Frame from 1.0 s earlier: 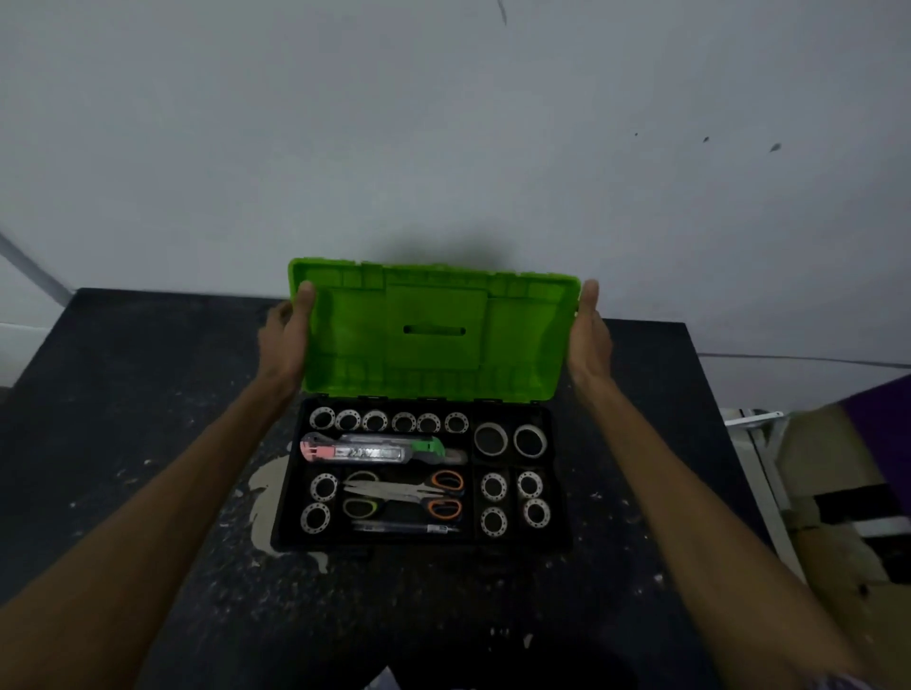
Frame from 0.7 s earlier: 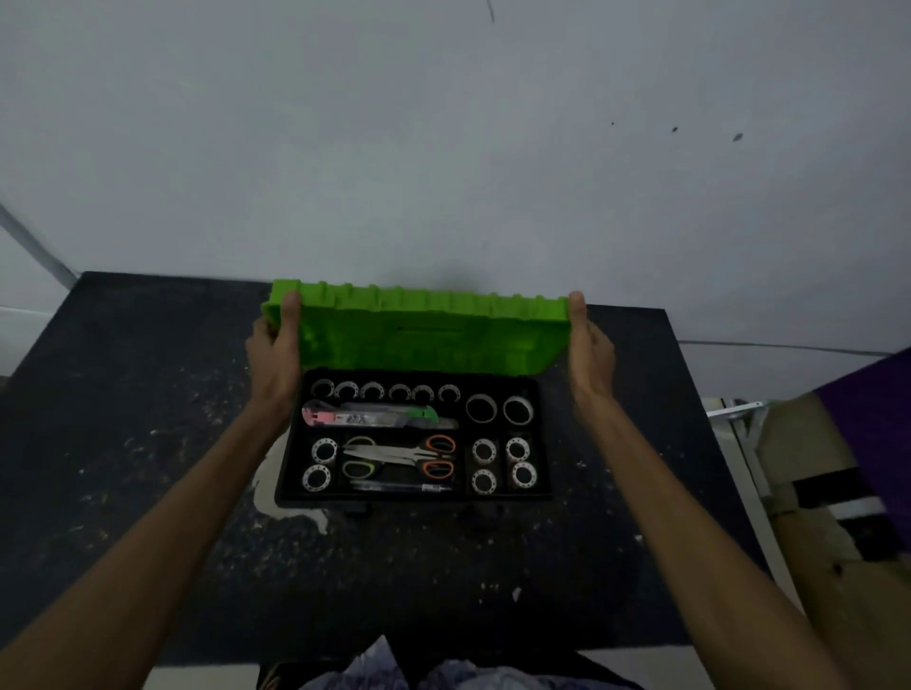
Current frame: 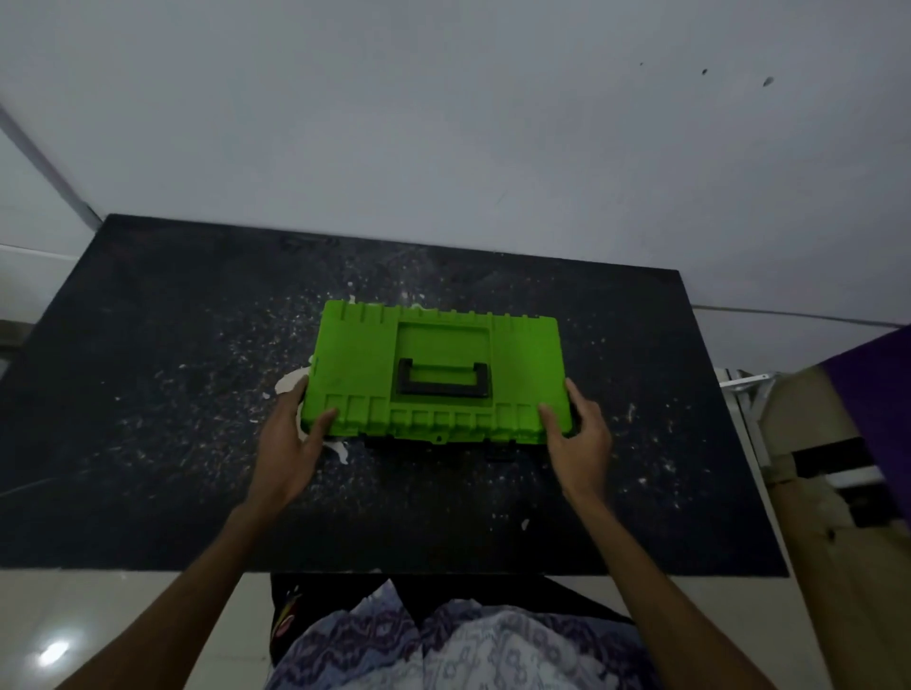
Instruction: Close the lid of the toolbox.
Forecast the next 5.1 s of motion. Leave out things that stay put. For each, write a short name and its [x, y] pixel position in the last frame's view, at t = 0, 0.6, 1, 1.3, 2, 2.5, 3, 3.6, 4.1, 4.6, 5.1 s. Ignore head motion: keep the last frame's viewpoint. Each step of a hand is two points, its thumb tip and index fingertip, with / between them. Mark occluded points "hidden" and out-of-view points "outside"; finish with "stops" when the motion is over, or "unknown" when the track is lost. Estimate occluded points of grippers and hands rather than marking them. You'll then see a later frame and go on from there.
green and black toolbox: [438, 377] [437, 375] [438, 373] [438, 341] [431, 263] [430, 246] [431, 251] [431, 252] [429, 245] [430, 249] [427, 254]
left hand: [332, 411]/[308, 379] [412, 417]/[370, 360] [409, 416]/[370, 361] [410, 379]/[374, 333] [408, 286]/[376, 256] [408, 266]/[377, 234] [373, 306]/[368, 248] [373, 301]/[364, 250] [462, 301]/[426, 251] [477, 315]/[445, 258] [467, 321]/[445, 266]
right hand: [542, 407]/[566, 382] [435, 416]/[483, 363] [434, 408]/[482, 363] [435, 371]/[478, 334] [428, 283]/[466, 259] [429, 265]/[466, 244] [380, 309]/[403, 257] [382, 311]/[400, 259] [462, 298]/[482, 261] [483, 315]/[505, 264] [480, 320]/[503, 269]

